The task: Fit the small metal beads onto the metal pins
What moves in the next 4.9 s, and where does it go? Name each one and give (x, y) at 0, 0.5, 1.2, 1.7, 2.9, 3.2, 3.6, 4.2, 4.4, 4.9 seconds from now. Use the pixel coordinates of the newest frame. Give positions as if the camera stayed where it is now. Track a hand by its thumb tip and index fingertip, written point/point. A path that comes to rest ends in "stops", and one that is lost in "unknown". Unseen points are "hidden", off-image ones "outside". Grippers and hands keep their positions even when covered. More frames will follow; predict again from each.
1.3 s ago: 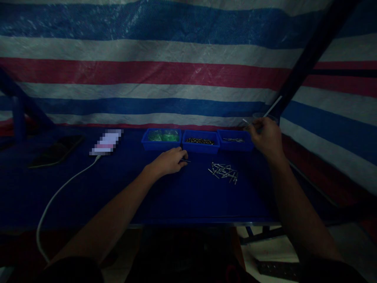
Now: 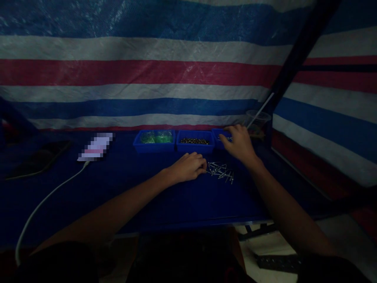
thin metal pin: (208, 166) (196, 154) hidden hidden hidden hidden hidden hidden hidden hidden
thin metal pin: hidden hidden (210, 168) (199, 152) hidden hidden hidden hidden hidden hidden
thin metal pin: hidden hidden hidden hidden (199, 164) (197, 155) (196, 154) (217, 131) (238, 118) hidden
left hand: (207, 173)/(206, 173) (192, 149)/(191, 158) (209, 169)/(206, 168) (194, 149)/(194, 159) (194, 165)/(196, 161) (194, 154)/(193, 160) (195, 151)/(193, 160) (200, 155)/(198, 161) (213, 170)/(207, 165) (197, 154)/(199, 158)
right hand: (225, 135)/(228, 131) (199, 156)/(199, 156) (227, 133)/(230, 129) (205, 155)/(203, 152) (214, 141)/(214, 135) (198, 163)/(197, 158) (199, 155)/(199, 156) (220, 132)/(218, 138) (239, 121)/(239, 118) (207, 157)/(206, 154)

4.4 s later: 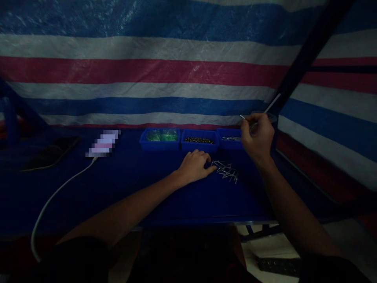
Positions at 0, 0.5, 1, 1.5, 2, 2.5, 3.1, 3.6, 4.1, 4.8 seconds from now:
thin metal pin: hidden (206, 152) (210, 141) hidden hidden hidden hidden hidden hidden hidden
thin metal pin: hidden hidden hidden (215, 167) (203, 151) (239, 120) hidden hidden hidden hidden
thin metal pin: hidden hidden hidden hidden hidden (213, 158) (204, 151) (207, 148) hidden hidden
thin metal pin: hidden hidden hidden hidden hidden hidden hidden hidden (216, 167) (226, 131)
left hand: (216, 169)/(209, 164) (200, 153)/(202, 157) (205, 148)/(203, 157) (212, 166)/(211, 169) (201, 145)/(199, 158) (208, 159)/(210, 156) (203, 152)/(200, 159) (205, 145)/(204, 159) (210, 165)/(210, 167) (209, 157)/(211, 159)
right hand: (244, 121)/(243, 118) (210, 156)/(209, 153) (215, 140)/(218, 148) (233, 133)/(237, 128) (207, 151)/(208, 152) (238, 125)/(241, 120) (207, 154)/(206, 149) (213, 147)/(213, 149) (228, 135)/(229, 134) (230, 128)/(233, 138)

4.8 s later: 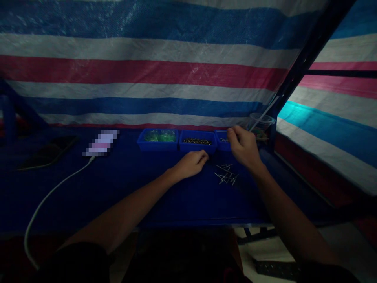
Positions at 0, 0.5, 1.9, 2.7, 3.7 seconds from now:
thin metal pin: hidden hidden (223, 162) (216, 145) hidden
left hand: (207, 158)/(209, 160) (206, 157)/(206, 160) (222, 166)/(222, 162) (212, 142)/(213, 152) (222, 159)/(221, 164)
right hand: (228, 128)/(230, 139) (226, 136)/(227, 131) (236, 132)/(238, 131) (220, 146)/(218, 147) (221, 140)/(219, 140)

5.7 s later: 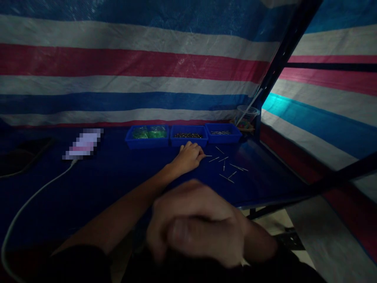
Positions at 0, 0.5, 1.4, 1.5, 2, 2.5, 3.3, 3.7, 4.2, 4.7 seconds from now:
thin metal pin: (207, 156) (200, 144) hidden hidden hidden hidden hidden hidden hidden hidden
thin metal pin: hidden hidden (199, 147) (197, 147) (223, 119) hidden hidden hidden hidden hidden
thin metal pin: hidden hidden hidden hidden (218, 145) (217, 139) (215, 127) hidden hidden hidden
thin metal pin: hidden hidden hidden hidden hidden hidden hidden (197, 148) (197, 152) (223, 116)
left hand: (204, 155)/(202, 156) (197, 134)/(195, 152) (194, 144)/(193, 152) (193, 143)/(193, 152) (198, 148)/(198, 152) (201, 153)/(201, 157) (202, 150)/(200, 152) (192, 150)/(191, 147) (192, 152)/(193, 154) (207, 159)/(206, 159)
right hand: (173, 197)/(169, 194) (203, 148)/(204, 150) (203, 148)/(202, 148) (202, 145)/(203, 148) (221, 124)/(227, 125) (218, 146)/(217, 149) (216, 129)/(217, 137) (213, 137)/(213, 138) (203, 152)/(201, 154) (228, 119)/(224, 121)

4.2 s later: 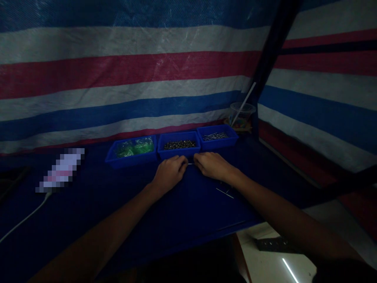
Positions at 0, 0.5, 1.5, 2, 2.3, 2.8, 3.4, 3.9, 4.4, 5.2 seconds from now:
thin metal pin: (191, 164) (214, 123) hidden hidden hidden hidden hidden hidden hidden hidden
thin metal pin: hidden hidden hidden hidden hidden hidden (186, 178) (185, 168) (181, 169) hidden
left hand: (186, 165)/(187, 165) (201, 173)/(202, 172) (215, 196)/(219, 173) (209, 200)/(216, 180) (229, 206)/(228, 175) (229, 206)/(234, 180) (174, 169)/(181, 163) (179, 172)/(180, 168) (176, 169)/(176, 171) (151, 175)/(151, 178)
right hand: (198, 163)/(196, 164) (219, 126)/(215, 128) (205, 141)/(203, 136) (200, 152)/(199, 147) (203, 142)/(201, 138) (210, 138)/(208, 136) (192, 180)/(194, 172) (189, 167)/(190, 170) (183, 169)/(187, 175) (186, 148)/(187, 139)

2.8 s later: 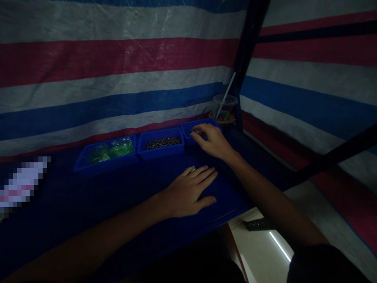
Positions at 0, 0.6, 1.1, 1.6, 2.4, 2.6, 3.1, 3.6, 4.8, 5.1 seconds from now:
thin metal pin: hidden (172, 178) (169, 168) (164, 169) hidden hidden hidden hidden hidden hidden
thin metal pin: hidden hidden hidden hidden (139, 180) (147, 173) (149, 177) hidden hidden hidden
left hand: (215, 201)/(219, 174) (156, 171)/(164, 163) (161, 173)/(163, 169) (158, 170)/(159, 172) (132, 179)/(133, 182) (141, 175)/(141, 181) (146, 177)/(144, 190) (148, 189)/(149, 191) (145, 174)/(145, 180) (145, 175)/(143, 185)
right hand: (193, 134)/(192, 132) (178, 179)/(179, 171) (172, 166)/(174, 170) (165, 170)/(171, 175) (168, 146)/(168, 137) (153, 177)/(154, 167) (150, 188)/(159, 187) (186, 136)/(192, 128) (161, 170)/(162, 160) (154, 179)/(159, 174)

